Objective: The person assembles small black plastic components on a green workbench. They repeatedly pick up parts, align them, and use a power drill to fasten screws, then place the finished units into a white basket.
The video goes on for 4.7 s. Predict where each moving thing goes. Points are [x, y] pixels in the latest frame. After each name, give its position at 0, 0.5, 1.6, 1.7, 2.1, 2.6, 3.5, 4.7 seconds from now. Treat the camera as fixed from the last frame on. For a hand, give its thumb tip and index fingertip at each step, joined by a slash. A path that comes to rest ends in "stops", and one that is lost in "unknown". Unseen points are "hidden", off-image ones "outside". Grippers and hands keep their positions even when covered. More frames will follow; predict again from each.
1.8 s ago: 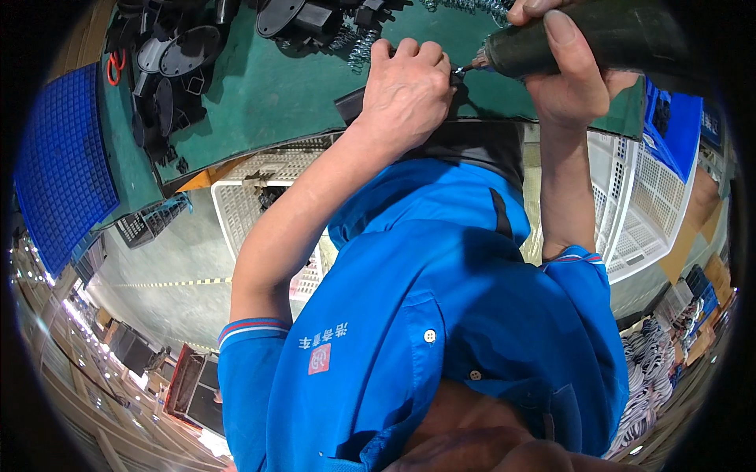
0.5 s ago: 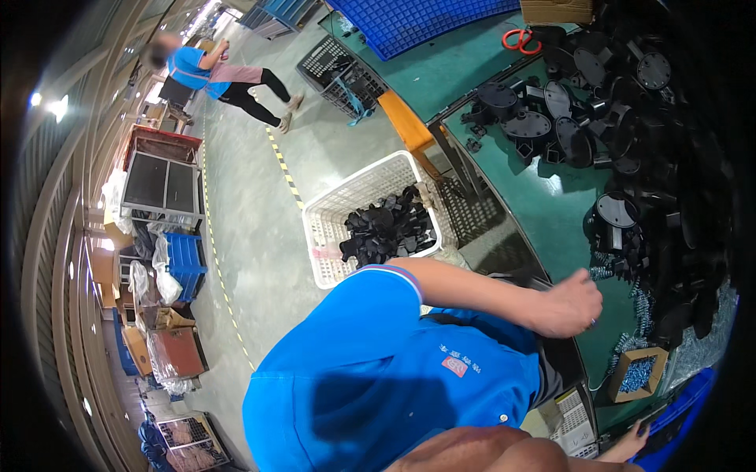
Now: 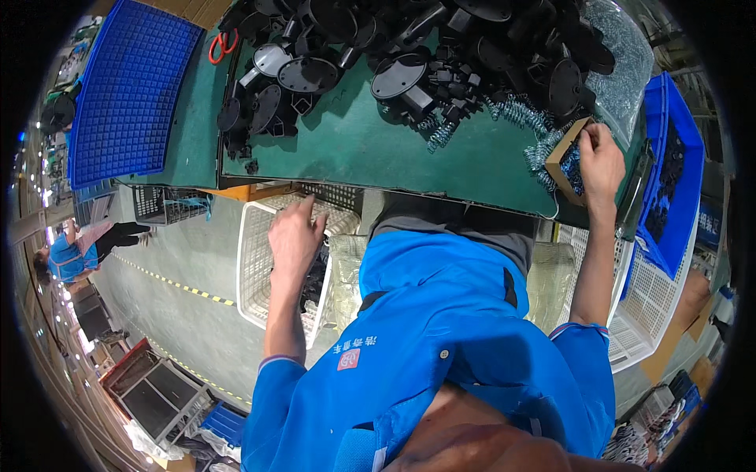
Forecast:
black plastic disc housing: [399, 77] [400, 78] [389, 153] [439, 163] [500, 195] [507, 188] stops
metal coil spring: hidden hidden hidden hidden hidden [412, 135] [461, 114] [475, 152]
left hand: [324, 217]/[312, 199] [394, 66]/[368, 49] [342, 121]/[391, 121] [370, 125]/[443, 138] [469, 177]/[482, 162] [419, 139]/[417, 132] [455, 123]/[453, 113] [474, 149]/[475, 139]
right hand: [581, 134]/[584, 133] [584, 163]/[584, 159] [596, 257]/[604, 252] [599, 257]/[604, 252] [601, 256]/[604, 251] [603, 257]/[607, 252] [609, 259]/[613, 255] [499, 148]/[488, 134]

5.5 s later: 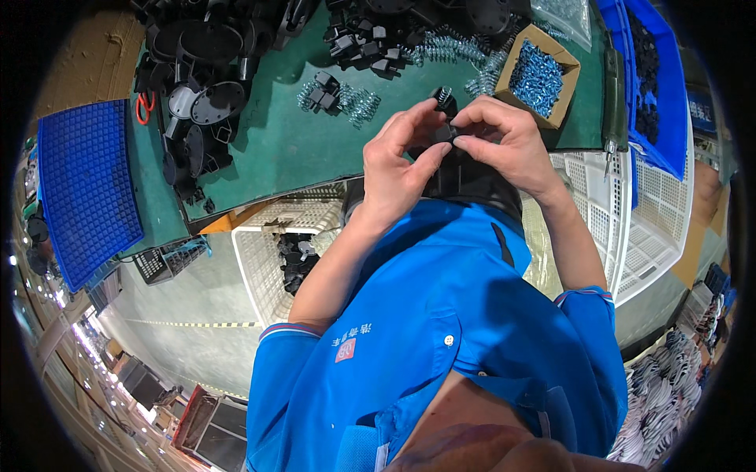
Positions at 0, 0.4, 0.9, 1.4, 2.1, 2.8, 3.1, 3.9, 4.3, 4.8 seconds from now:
black plastic disc housing: [451, 153] [451, 153] [445, 130] [445, 154] [456, 174] [452, 174] [422, 131] [420, 132] [397, 135] [389, 135]
small black plastic block: [443, 135] [476, 81] [461, 94] [427, 98] [443, 118] [436, 119] [424, 112] [425, 116] [424, 112] [433, 110]
left hand: [446, 148]/[435, 104] [431, 131]/[412, 93] [439, 133]/[420, 100] [412, 110]/[409, 97] [401, 124]/[412, 100] [401, 122]/[412, 101] [412, 129]/[406, 90] [410, 130]/[408, 105] [418, 126]/[412, 104] [423, 125]/[417, 104]
right hand: [459, 140]/[456, 126] [477, 96]/[478, 77] [455, 94]/[458, 78] [435, 104]/[443, 97] [437, 125]/[447, 110] [432, 130]/[440, 114] [433, 122]/[428, 107] [434, 129]/[430, 106] [594, 81]/[624, 79] [612, 73]/[605, 48]

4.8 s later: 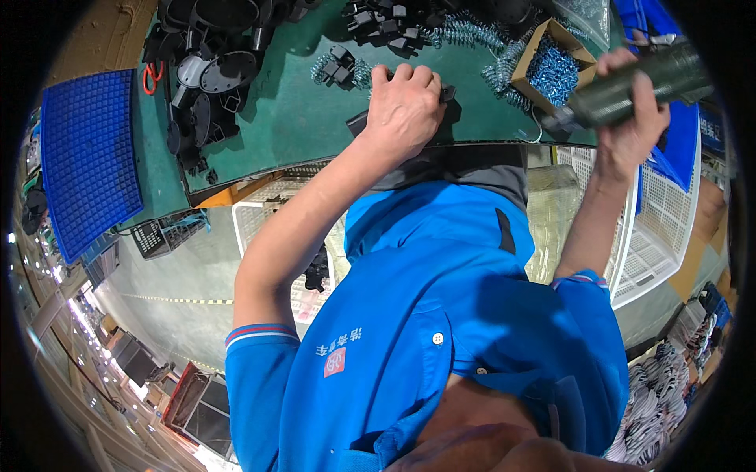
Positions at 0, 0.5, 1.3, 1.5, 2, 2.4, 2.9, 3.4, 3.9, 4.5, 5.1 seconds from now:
dark green power drill: [632, 88] [564, 37] [543, 54] [563, 36] [625, 95] [632, 104] stops
black plastic disc housing: [404, 112] [409, 114] [407, 111] [408, 109] [396, 130] [260, 232] hidden hidden hidden hidden hidden
black plastic disc housing: [228, 72] [228, 72] [228, 72] [228, 72] [228, 72] [228, 72] [227, 73] [359, 126] [446, 111] stops
left hand: [436, 107]/[432, 86] [437, 100]/[433, 92] [435, 101]/[434, 92] [437, 101]/[434, 90] [427, 122]/[431, 98] [264, 213]/[247, 206] [236, 95]/[214, 103] [302, 130]/[321, 93] [374, 54]/[402, 32] [363, 101]/[354, 78] [334, 78]/[337, 70]
right hand: [631, 74]/[625, 50] [509, 19]/outside [460, 79]/[461, 19] [516, 78]/[513, 4] [615, 91]/[631, 92] [554, 75]/[561, 71] [592, 83]/[591, 84] [602, 185]/[600, 185] stops

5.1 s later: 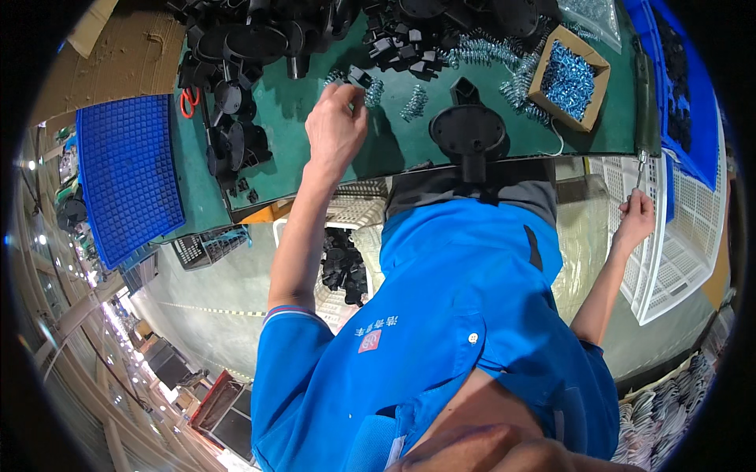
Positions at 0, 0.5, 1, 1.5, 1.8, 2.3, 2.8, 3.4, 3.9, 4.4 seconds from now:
metal coil spring: [358, 101] [403, 93] [357, 75] [365, 84] [371, 89] [380, 83] [412, 63] [464, 86] [469, 87] hidden
small black plastic block: hidden hidden hidden [413, 48] [425, 40] [447, 55] [447, 61] [504, 65] [501, 79] [489, 83]
left hand: [361, 102]/[364, 94] [399, 102]/[393, 91] [362, 86]/[359, 83] [370, 92]/[371, 72] [373, 93]/[374, 82] [388, 82]/[388, 86] [405, 63]/[404, 92] [462, 91]/[453, 81] stops
right hand: [634, 190]/[632, 189] [643, 184]/[648, 181] [573, 92]/[573, 80] [423, 68]/[422, 58] [438, 58]/[434, 45] [451, 52]/[438, 46] [419, 68]/[417, 66] [495, 74]/[489, 50] [492, 89]/[492, 70] [481, 89]/[485, 73]

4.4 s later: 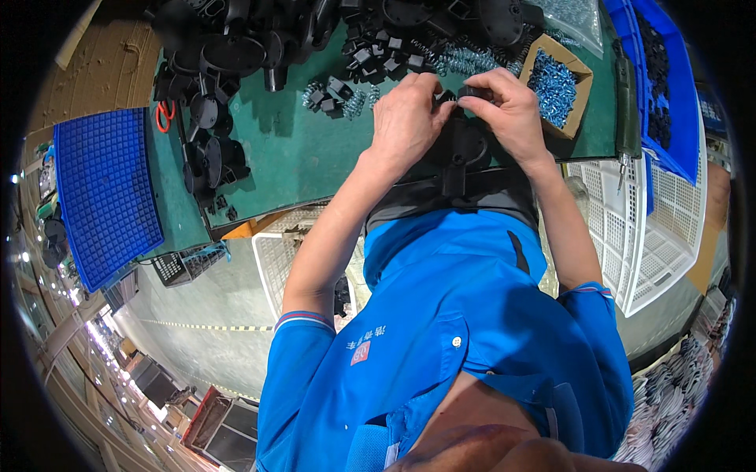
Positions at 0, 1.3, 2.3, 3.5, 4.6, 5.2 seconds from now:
dark green power drill: [627, 109] [627, 109] hidden [559, 64] [542, 84] [643, 88]
black plastic disc housing: [455, 144] [435, 169] [408, 154] [420, 144] [420, 145] [412, 143]
small black plastic block: [471, 96] [461, 130] [449, 131] hidden hidden [453, 123]
left hand: [444, 107]/[431, 96] [437, 137]/[440, 128] [436, 147]/[437, 120] [451, 138]/[448, 118] [453, 137]/[448, 120] [446, 137]/[442, 121]
right hand: [463, 101]/[467, 85] [455, 144]/[461, 127] [574, 90]/[593, 75] [531, 60]/[544, 18] [493, 113]/[488, 46] [627, 69]/[626, 72]

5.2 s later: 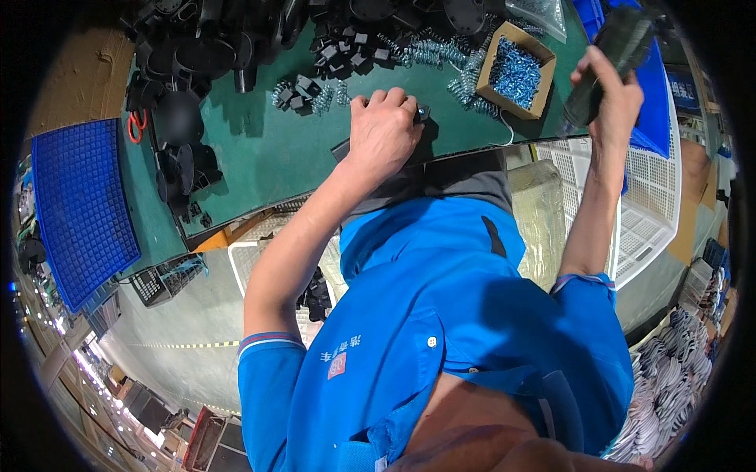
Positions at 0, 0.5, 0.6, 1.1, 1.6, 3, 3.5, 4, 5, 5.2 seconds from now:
dark green power drill: [608, 65] [583, 94] stops
black plastic disc housing: [382, 136] [409, 143] [407, 149] [380, 182] [268, 292] hidden hidden hidden hidden hidden
black plastic disc housing: [196, 168] [196, 168] [196, 168] [196, 168] [196, 168] [401, 124] stops
metal coil spring: hidden hidden hidden hidden hidden [407, 63] [395, 74] [371, 92] stops
small black plastic block: [422, 113] [428, 127] [422, 131] [379, 144] hidden hidden hidden hidden hidden hidden
small black plastic block: hidden hidden hidden hidden hidden hidden hidden [400, 49] [388, 75] [402, 78]
left hand: [415, 128]/[411, 113] [428, 147]/[422, 112] [423, 152]/[419, 117] [385, 162]/[376, 152] [279, 289]/[263, 272] [354, 127]/[384, 124] [382, 63]/[387, 88] [377, 98]/[365, 93] [388, 112]/[360, 97] [389, 113]/[362, 96]
right hand: [591, 49]/[591, 53] [435, 116]/[446, 131] [421, 114]/[435, 134] [377, 127]/[393, 163] [391, 120]/[406, 116] [409, 71]/[411, 63] [411, 77]/[411, 68] [396, 54]/[398, 40] [398, 84]/[382, 66] [408, 90]/[394, 71]

